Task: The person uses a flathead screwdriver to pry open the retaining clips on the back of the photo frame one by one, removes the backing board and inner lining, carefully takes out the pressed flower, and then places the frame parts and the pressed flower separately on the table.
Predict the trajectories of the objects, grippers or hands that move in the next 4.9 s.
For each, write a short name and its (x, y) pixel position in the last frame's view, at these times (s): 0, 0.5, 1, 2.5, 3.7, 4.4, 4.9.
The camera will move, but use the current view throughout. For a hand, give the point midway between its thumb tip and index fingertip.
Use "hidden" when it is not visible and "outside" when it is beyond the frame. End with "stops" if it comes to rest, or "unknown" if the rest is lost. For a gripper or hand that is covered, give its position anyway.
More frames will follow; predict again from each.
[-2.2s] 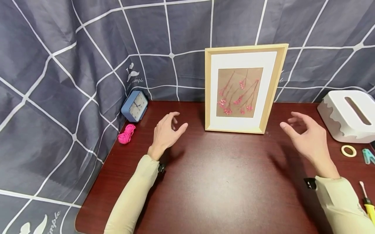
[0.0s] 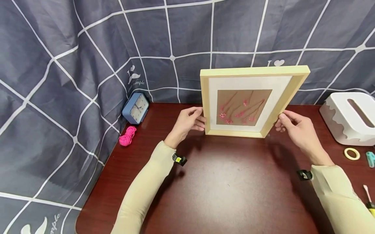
wooden photo frame: (245, 105) (251, 132) (244, 155) (239, 159) stops
yellow and black flathead screwdriver: (371, 207) (371, 207) (371, 207) (371, 207) (371, 207) (333, 189) (312, 179)
left hand: (206, 110) (205, 125) (206, 141) (209, 155) stops

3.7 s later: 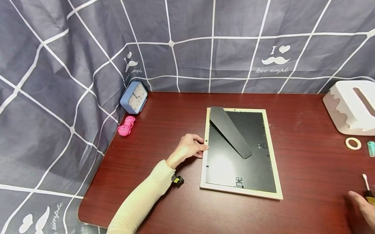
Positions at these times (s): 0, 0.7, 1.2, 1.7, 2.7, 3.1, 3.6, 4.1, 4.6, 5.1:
yellow and black flathead screwdriver: (370, 195) (334, 179) (313, 170) (259, 164) (227, 168) (225, 166) stops

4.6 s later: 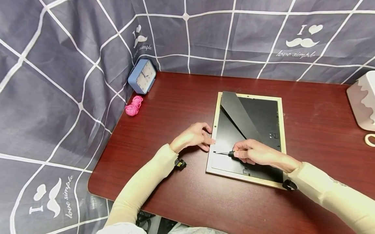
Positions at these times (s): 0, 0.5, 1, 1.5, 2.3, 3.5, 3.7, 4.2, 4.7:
wooden photo frame: (249, 136) (249, 135) (249, 135) (249, 135) (249, 137) (262, 140) stops
yellow and black flathead screwdriver: (233, 154) (234, 154) (232, 153) (232, 154) (239, 141) (233, 135) stops
left hand: (215, 139) (215, 139) (215, 138) (215, 138) (218, 126) (216, 119) (217, 113) stops
right hand: (237, 158) (238, 158) (237, 157) (236, 158) (240, 147) (236, 137) (234, 136) stops

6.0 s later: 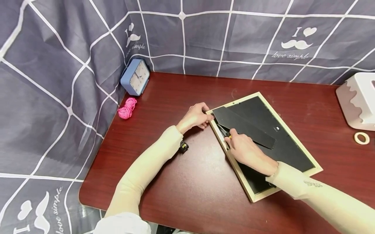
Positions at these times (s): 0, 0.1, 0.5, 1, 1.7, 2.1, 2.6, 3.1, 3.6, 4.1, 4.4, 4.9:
yellow and black flathead screwdriver: (229, 136) (231, 138) (249, 138) (253, 127) (235, 127) stops
left hand: (214, 115) (213, 114) (214, 112) (207, 132) (213, 136) (216, 130) stops
right hand: (230, 140) (233, 142) (246, 139) (249, 129) (238, 129) (235, 128) stops

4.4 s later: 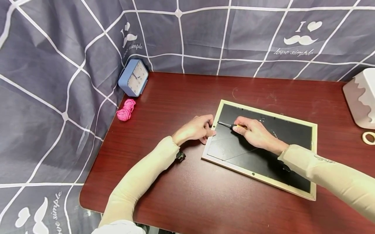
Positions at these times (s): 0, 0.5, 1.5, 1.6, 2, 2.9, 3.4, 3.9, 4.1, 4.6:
wooden photo frame: (262, 145) (262, 145) (262, 143) (263, 143) (265, 145) (260, 146) (258, 148) (251, 139) (255, 138) (258, 140)
yellow and black flathead screwdriver: (234, 127) (234, 127) (246, 127) (248, 128) (255, 131) (257, 136) (254, 144) (248, 151) (244, 157) (239, 166)
left hand: (215, 131) (215, 131) (214, 136) (215, 134) (228, 109) (213, 125) (206, 144) (213, 150) (216, 153) (223, 158)
right hand: (236, 128) (235, 128) (244, 129) (247, 129) (253, 132) (255, 138) (251, 148) (246, 153) (243, 158) (239, 168)

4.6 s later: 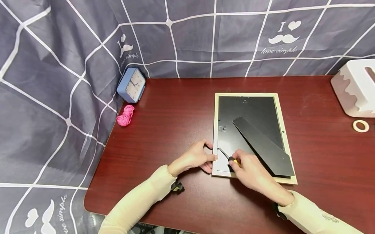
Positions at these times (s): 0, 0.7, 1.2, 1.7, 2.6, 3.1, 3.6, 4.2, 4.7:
yellow and black flathead screwdriver: (233, 161) (230, 162) (227, 163) (224, 162) (236, 148) (232, 149) (232, 149) (236, 123) (232, 122)
left hand: (218, 155) (217, 154) (217, 154) (216, 154) (217, 135) (217, 135) (217, 136) (217, 130) (218, 129)
right hand: (233, 162) (230, 164) (228, 166) (229, 170) (238, 151) (234, 152) (234, 152) (240, 126) (235, 124)

